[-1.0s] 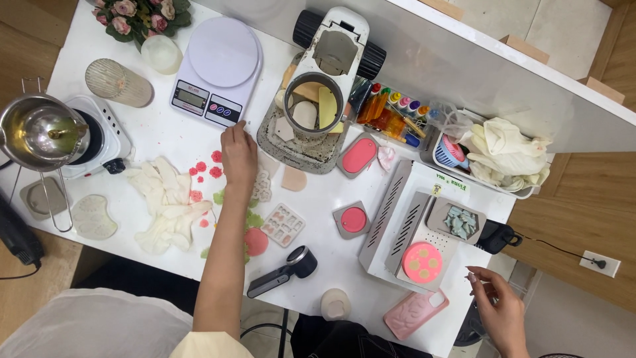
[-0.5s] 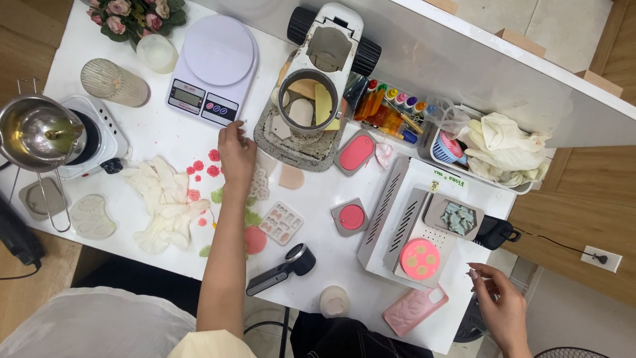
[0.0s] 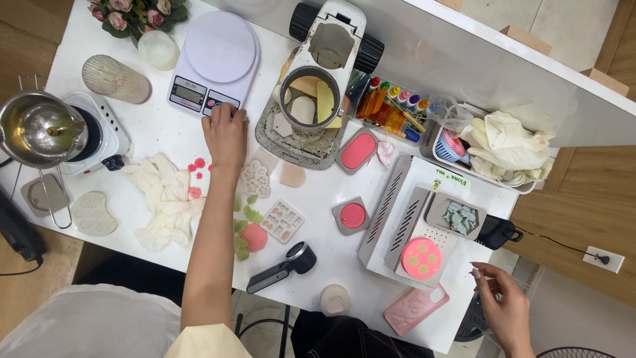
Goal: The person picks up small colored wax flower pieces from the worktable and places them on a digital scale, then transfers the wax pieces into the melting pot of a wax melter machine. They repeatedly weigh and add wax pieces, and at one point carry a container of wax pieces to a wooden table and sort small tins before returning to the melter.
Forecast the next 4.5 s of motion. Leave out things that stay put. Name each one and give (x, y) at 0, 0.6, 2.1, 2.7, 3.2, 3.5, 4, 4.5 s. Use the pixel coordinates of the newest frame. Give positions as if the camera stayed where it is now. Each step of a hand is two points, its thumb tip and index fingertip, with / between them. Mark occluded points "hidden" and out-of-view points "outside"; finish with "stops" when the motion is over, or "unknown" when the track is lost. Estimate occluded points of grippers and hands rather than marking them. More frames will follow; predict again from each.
left hand: (246, 125)/(245, 112) (247, 133)/(244, 128) (235, 149)/(233, 143) (235, 150)/(229, 142) (235, 155)/(232, 147) (235, 156)/(232, 151) (404, 229)/(404, 220) (378, 176)/(367, 159)
right hand: (478, 278)/(476, 270) (484, 278)/(482, 268) (487, 289)/(485, 278) (487, 287)/(484, 277) (487, 285)/(483, 275) (488, 287)/(484, 277) (496, 285)/(494, 273) (493, 276)/(491, 264)

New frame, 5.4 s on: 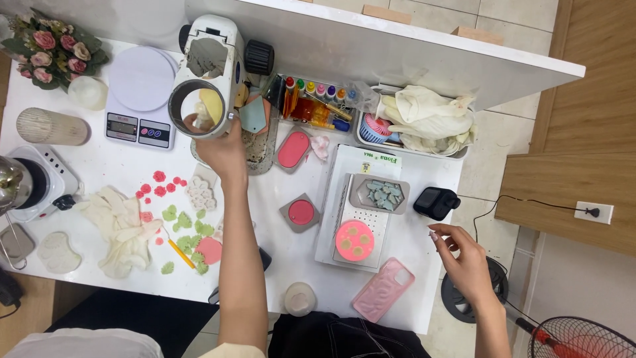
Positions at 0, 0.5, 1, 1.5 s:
yellow wax tag: (212, 103) (228, 98) (210, 83) (214, 83)
left hand: (235, 115)/(198, 111) (244, 99)/(201, 86) (245, 93)/(202, 88) (264, 122)/(229, 107)

